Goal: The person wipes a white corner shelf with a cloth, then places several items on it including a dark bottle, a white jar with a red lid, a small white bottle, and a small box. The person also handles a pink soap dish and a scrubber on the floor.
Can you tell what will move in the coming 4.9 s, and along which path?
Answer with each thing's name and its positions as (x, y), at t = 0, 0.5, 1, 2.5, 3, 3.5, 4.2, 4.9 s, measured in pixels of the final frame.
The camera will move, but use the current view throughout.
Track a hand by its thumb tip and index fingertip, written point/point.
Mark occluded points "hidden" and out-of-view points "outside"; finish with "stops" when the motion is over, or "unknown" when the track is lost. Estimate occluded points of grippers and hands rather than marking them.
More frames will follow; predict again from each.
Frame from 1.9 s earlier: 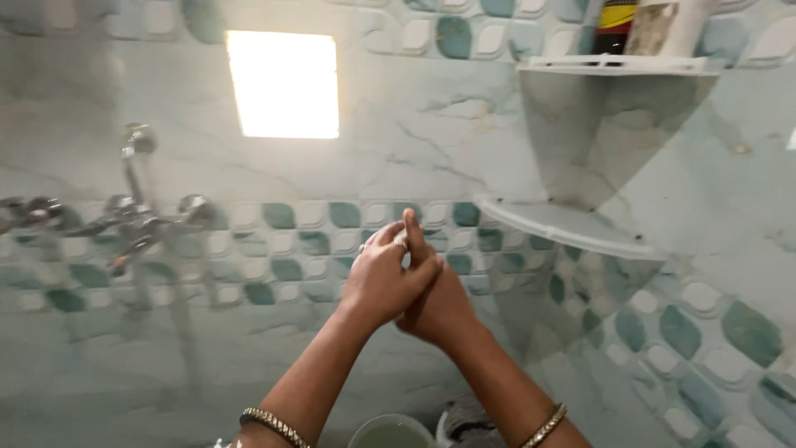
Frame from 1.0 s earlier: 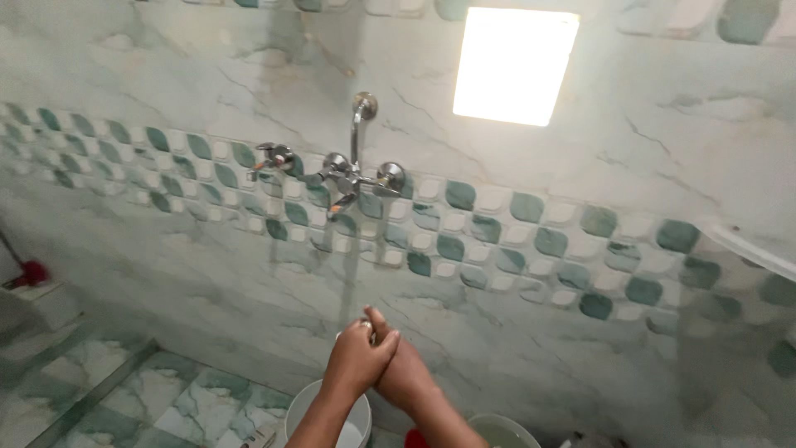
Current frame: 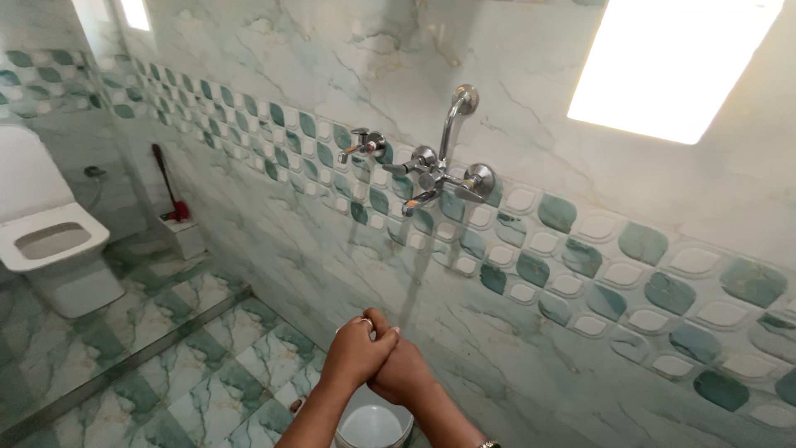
small white bottle with blue cap: hidden hidden hidden hidden outside outside outside (322, 342)
left hand: (396, 332)/(375, 345) (393, 335)/(371, 349) (342, 346)/(325, 365) (299, 445)/(291, 441) outside outside outside (321, 357)/(314, 317)
right hand: (365, 365)/(364, 326) (362, 372)/(356, 346) (311, 378)/(320, 339) outside outside outside outside/(324, 447) (319, 333)/(330, 318)

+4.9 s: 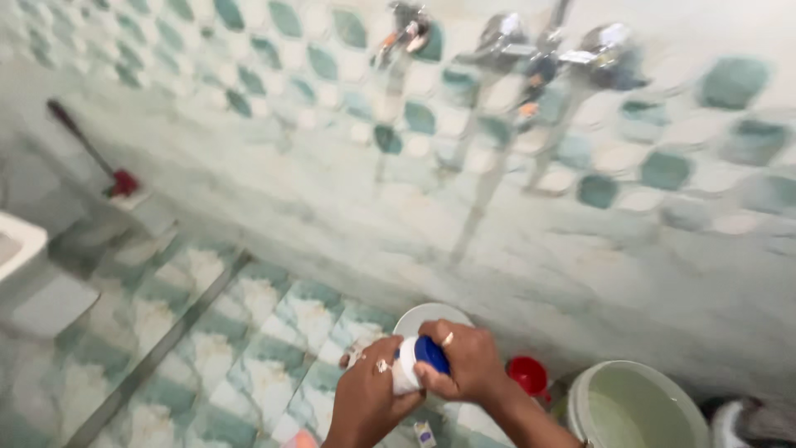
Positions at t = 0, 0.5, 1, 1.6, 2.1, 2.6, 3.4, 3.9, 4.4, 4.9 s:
small white bottle with blue cap: (412, 363) (547, 250) outside hidden hidden hidden hidden hidden hidden hidden
left hand: (419, 385)/(398, 337) (544, 284)/(520, 216) (777, 293)/(774, 203) unknown
right hand: (417, 364)/(422, 337) (565, 226)/(585, 212) outside unknown

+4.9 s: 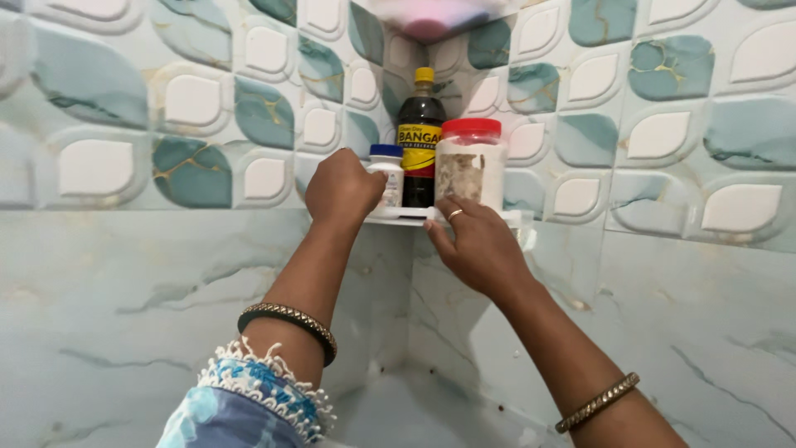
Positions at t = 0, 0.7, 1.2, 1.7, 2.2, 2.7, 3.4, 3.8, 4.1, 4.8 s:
small white bottle with blue cap: (386, 177) (413, 144) stops
left hand: (385, 177)/(358, 174) (300, 199)/(260, 187) outside unknown
right hand: (429, 224)/(442, 201) (390, 347)/(385, 274) outside unknown

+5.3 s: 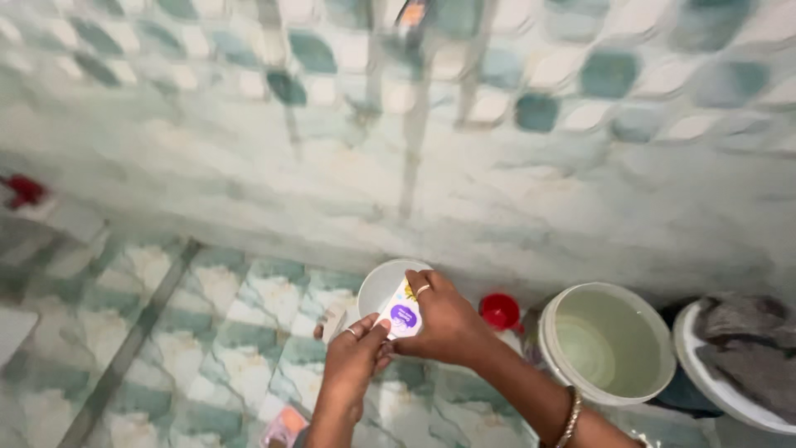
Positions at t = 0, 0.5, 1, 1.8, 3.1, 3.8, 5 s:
small white and purple soap box: (403, 311) (587, 231) hidden hidden hidden hidden hidden
left hand: (385, 323)/(384, 317) (560, 218)/(562, 219) unknown
right hand: (398, 349)/(417, 272) (738, 294)/(679, 152) unknown

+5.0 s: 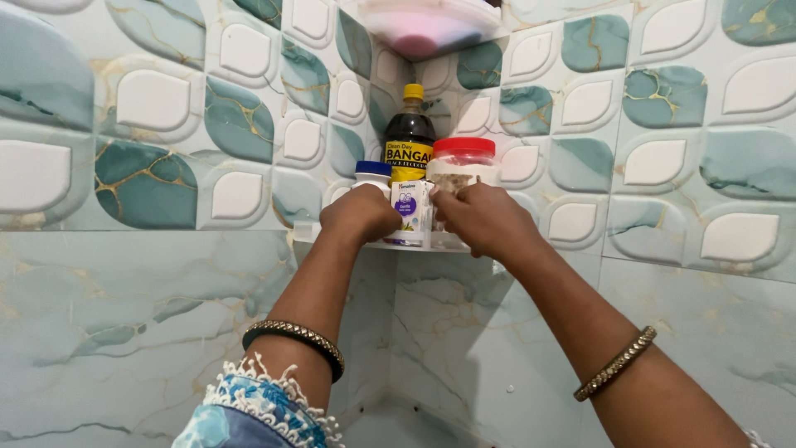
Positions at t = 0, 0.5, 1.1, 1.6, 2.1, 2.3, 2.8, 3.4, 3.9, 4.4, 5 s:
small white and purple soap box: (410, 210) (408, 209) (424, 208) (426, 217) (442, 193) (444, 192) (383, 157) (356, 189) (366, 199) (359, 213) (366, 216)
cream oval soap bar: hidden hidden hidden hidden (402, 228) (402, 224) (402, 222) (402, 222) (402, 222) (429, 213) (412, 123)
left hand: (393, 222)/(381, 215) (395, 215)/(383, 213) (387, 217)/(382, 218) (392, 221)/(385, 197) (402, 195)/(404, 148) (393, 193)/(395, 157) (389, 140)/(366, 133) (367, 184)/(356, 183) (359, 184)/(368, 187) (367, 209)/(366, 204) (374, 229)/(369, 202)
right hand: (435, 193)/(447, 227) (423, 197)/(434, 182) (439, 206)/(455, 201) (445, 228)/(457, 187) (442, 223)/(480, 205) (444, 221)/(482, 205) (445, 188)/(440, 190) (427, 210)/(425, 198) (393, 167)/(387, 167) (451, 219)/(438, 186) (430, 124)/(437, 95)

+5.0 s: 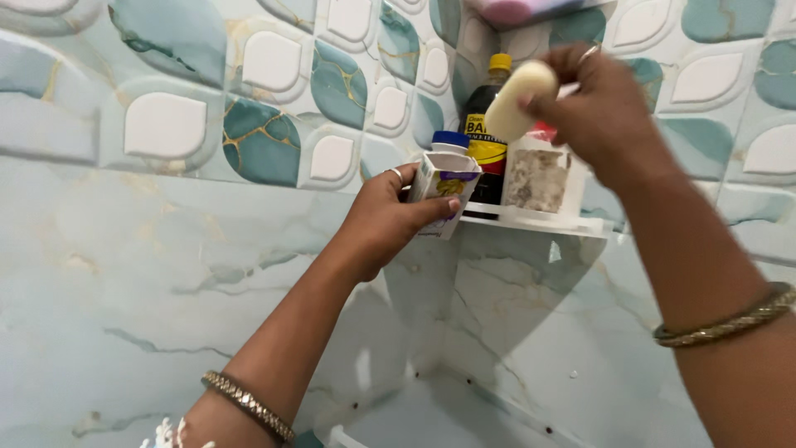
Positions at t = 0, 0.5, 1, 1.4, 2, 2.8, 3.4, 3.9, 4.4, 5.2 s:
small white and purple soap box: (444, 193) (476, 202) (479, 179) (492, 175) (497, 154) (468, 174) (455, 174) (453, 176) (492, 177) (492, 177)
cream oval soap bar: (520, 101) (496, 144) hidden hidden hidden hidden hidden hidden hidden hidden
small purple and white cardboard flap: hidden hidden hidden hidden (382, 195) (386, 224) (390, 224) (391, 228) (380, 233) (431, 249)
left hand: (453, 206)/(446, 180) (481, 192)/(477, 193) (475, 159)/(469, 182) (476, 150)/(474, 176) (370, 172)/(363, 179) (368, 197)/(377, 209) (373, 199)/(382, 209) (375, 206)/(379, 209) (364, 212)/(369, 210) (416, 246)/(427, 232)
right hand: (519, 104)/(529, 73) (492, 141)/(488, 139) (481, 220)/(506, 122) (481, 236)/(498, 115) (492, 201)/(493, 131) (487, 196)/(473, 166) (468, 201)/(459, 177) (438, 162)/(444, 158) (388, 195)/(410, 199) (434, 271)/(437, 242)

